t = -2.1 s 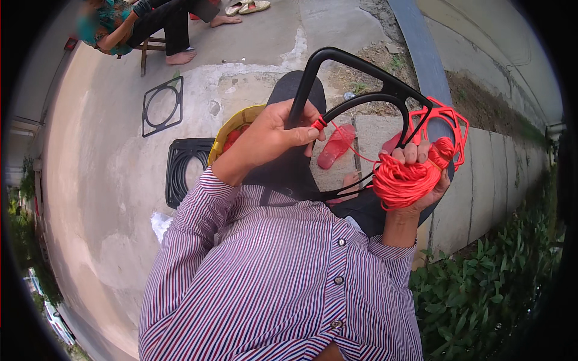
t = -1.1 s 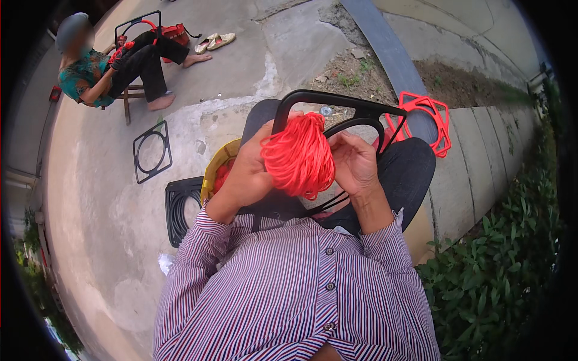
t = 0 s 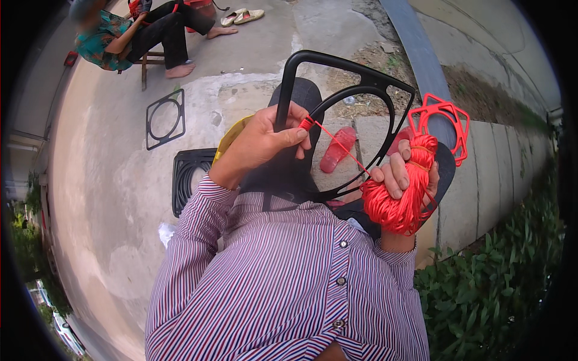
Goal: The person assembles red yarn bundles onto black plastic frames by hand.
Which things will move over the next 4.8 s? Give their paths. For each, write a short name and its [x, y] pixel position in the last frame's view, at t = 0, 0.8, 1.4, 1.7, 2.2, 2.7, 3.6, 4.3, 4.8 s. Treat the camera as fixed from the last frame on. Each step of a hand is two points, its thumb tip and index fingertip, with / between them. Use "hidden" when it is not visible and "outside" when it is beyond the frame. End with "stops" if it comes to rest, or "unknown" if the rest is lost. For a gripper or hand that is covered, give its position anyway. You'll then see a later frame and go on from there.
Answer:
black plastic frame with inner ring: [327, 105] [341, 115] [352, 125] [338, 111] [317, 100] [285, 90] [368, 122] [280, 95] [308, 95]
red yarn bundle: [402, 190] [345, 137] [356, 130] [368, 176] [359, 160] [390, 131] [333, 130] [479, 223] [356, 146]
left hand: [307, 128]/[307, 122] [338, 149]/[350, 116] [323, 152]/[328, 126] [316, 137]/[323, 118] [300, 107]/[300, 112] [268, 120]/[267, 116] [315, 164]/[323, 112] [265, 121]/[265, 114] [286, 125]/[286, 113]
right hand: [440, 163]/[413, 156] [359, 111]/[359, 96] [383, 131]/[371, 115] [392, 199]/[371, 149] [390, 150]/[363, 127] [408, 124]/[392, 105] [355, 95]/[332, 86] [507, 207]/[491, 209] [370, 152]/[365, 112]

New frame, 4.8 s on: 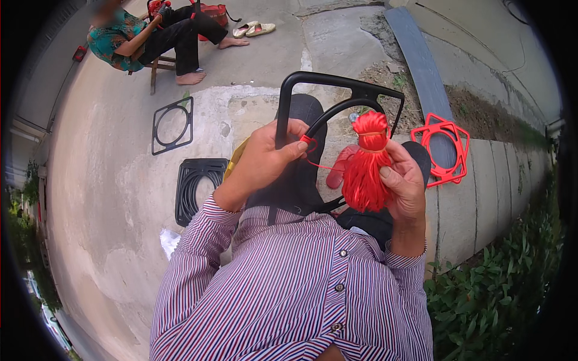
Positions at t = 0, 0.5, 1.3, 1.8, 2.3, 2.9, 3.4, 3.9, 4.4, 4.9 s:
black plastic frame with inner ring: [327, 116] [372, 134] [308, 112] [331, 119] [383, 134] [336, 123] [330, 118] [375, 129] [359, 138] [324, 114]
red yarn bundle: [368, 164] [342, 155] [458, 235] [360, 166] [354, 152] [422, 206] [407, 170] [347, 148] [364, 156] [422, 190]
left hand: [306, 142]/[305, 131] [334, 167]/[341, 127] [295, 140]/[295, 126] [310, 149]/[309, 143] [343, 172]/[356, 131] [316, 151]/[317, 144] [312, 145]/[314, 136] [336, 168]/[351, 133] [331, 167]/[336, 146] [304, 141]/[306, 130]
right hand: [382, 169]/[377, 133] [359, 136]/[345, 131] [492, 209]/[472, 208] [384, 164]/[380, 127] [377, 139]/[356, 127] [449, 191]/[431, 180] [426, 165]/[411, 147] [393, 134]/[374, 126] [391, 148]/[379, 139] [451, 174]/[429, 164]

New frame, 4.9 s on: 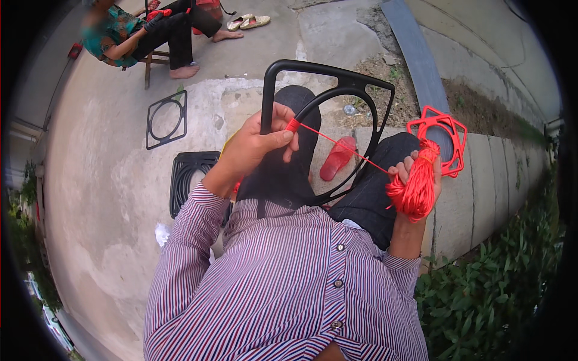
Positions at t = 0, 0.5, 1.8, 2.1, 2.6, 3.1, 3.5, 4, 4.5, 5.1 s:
black plastic frame with inner ring: [312, 105] [335, 119] [338, 116] [340, 120] [359, 146] [336, 114] [329, 113] [342, 120] [381, 133] [339, 114]
red yarn bundle: [415, 182] [345, 145] [353, 155] [346, 145] [355, 124] [352, 187] [381, 168] [353, 158] [344, 149] [370, 174]
left hand: [291, 132]/[294, 121] [316, 161]/[338, 127] [311, 142]/[315, 132] [327, 159]/[352, 126] [328, 174]/[345, 129] [314, 148]/[323, 120] [306, 141]/[309, 121] [314, 149]/[321, 130] [327, 175]/[343, 110] [312, 143]/[320, 123]
right hand: [446, 166]/[423, 156] [364, 124]/[353, 110] [374, 153]/[365, 119] [365, 123]/[359, 117] [379, 121]/[361, 108] [379, 197]/[356, 161] [413, 145]/[391, 141] [380, 148]/[373, 118] [380, 133]/[351, 129] [409, 178]/[382, 144]

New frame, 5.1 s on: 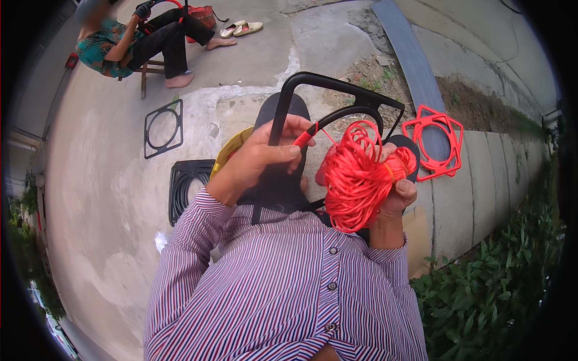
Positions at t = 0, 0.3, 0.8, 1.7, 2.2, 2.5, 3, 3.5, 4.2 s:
black plastic frame with inner ring: [327, 119] [318, 111] [297, 107] [347, 173] [305, 107] [288, 104] [273, 101] [311, 131] [338, 147]
red yarn bundle: [361, 179] [352, 181] [364, 145] [341, 188] [415, 188] [439, 213] [411, 202] [336, 160] [340, 126]
left hand: [300, 150]/[309, 128] [292, 140]/[299, 116] [238, 107]/[282, 120] [315, 142]/[337, 141] [271, 123]/[287, 126] [265, 123]/[275, 111] [252, 123]/[256, 114] [282, 121]/[312, 131] [291, 126]/[324, 147]
right hand: [401, 181]/[373, 148] [400, 178]/[362, 156] [385, 143]/[372, 111] [365, 144]/[314, 128] [456, 171]/[431, 166] [486, 193]/[460, 191] [445, 174]/[421, 175] [343, 152]/[344, 117] [373, 139]/[361, 126]

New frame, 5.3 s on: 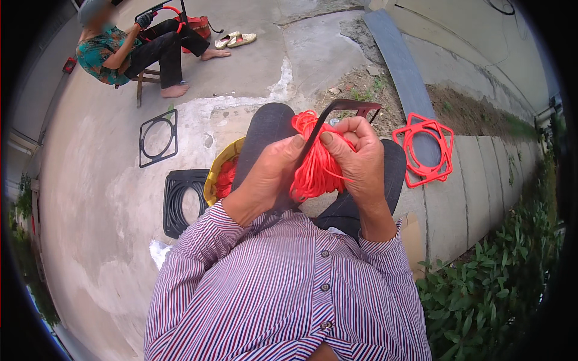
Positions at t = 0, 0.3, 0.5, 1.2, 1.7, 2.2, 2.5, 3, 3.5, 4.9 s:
black plastic frame with inner ring: [312, 144] [328, 153] [327, 156] [281, 118] [300, 136] [323, 152] [311, 138] [297, 120] [283, 148] [286, 134]
red yarn bundle: [318, 159] [328, 184] [337, 159] [381, 207] [305, 162] [333, 170] [360, 170] [360, 178] [311, 159] [357, 180]
left hand: [301, 131]/[323, 134] [295, 149]/[319, 147] [297, 143]/[323, 169] [263, 131]/[267, 122] [277, 127]/[311, 135] [292, 137]/[321, 142] [270, 129]/[301, 145] [278, 131]/[286, 122] [276, 127]/[299, 134] [262, 147]/[275, 141]
right hand: [325, 139]/[332, 122] [339, 148]/[322, 143] [352, 139]/[337, 130] [424, 170]/[382, 169] [311, 141]/[325, 115] [347, 138]/[316, 130] [395, 161]/[373, 148] [400, 155]/[367, 157] [324, 152]/[320, 120] [383, 138]/[352, 145]

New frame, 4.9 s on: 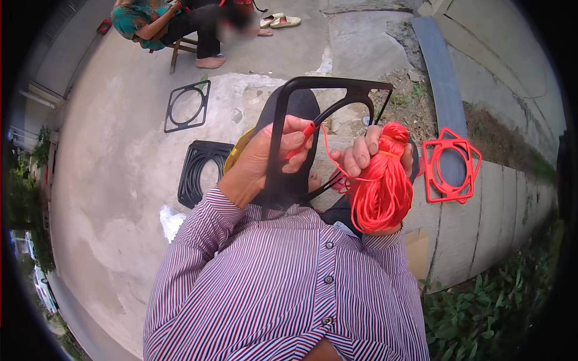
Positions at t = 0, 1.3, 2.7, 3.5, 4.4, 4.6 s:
black plastic frame with inner ring: [320, 119] [301, 112] [307, 104] [334, 121] [345, 144] [322, 113]
red yarn bundle: [383, 180] [313, 135] [422, 123] [325, 145] [356, 100] [377, 160]
left hand: [294, 129]/[307, 124] [283, 106]/[312, 111] [283, 115]/[294, 111] [302, 111]/[326, 118] [296, 101]/[348, 142] [286, 102]/[315, 115]
right hand: [417, 144]/[385, 144] [316, 120]/[322, 112] [454, 140]/[443, 120] [344, 135]/[338, 129] [383, 116]/[368, 104] [410, 143]/[392, 132]

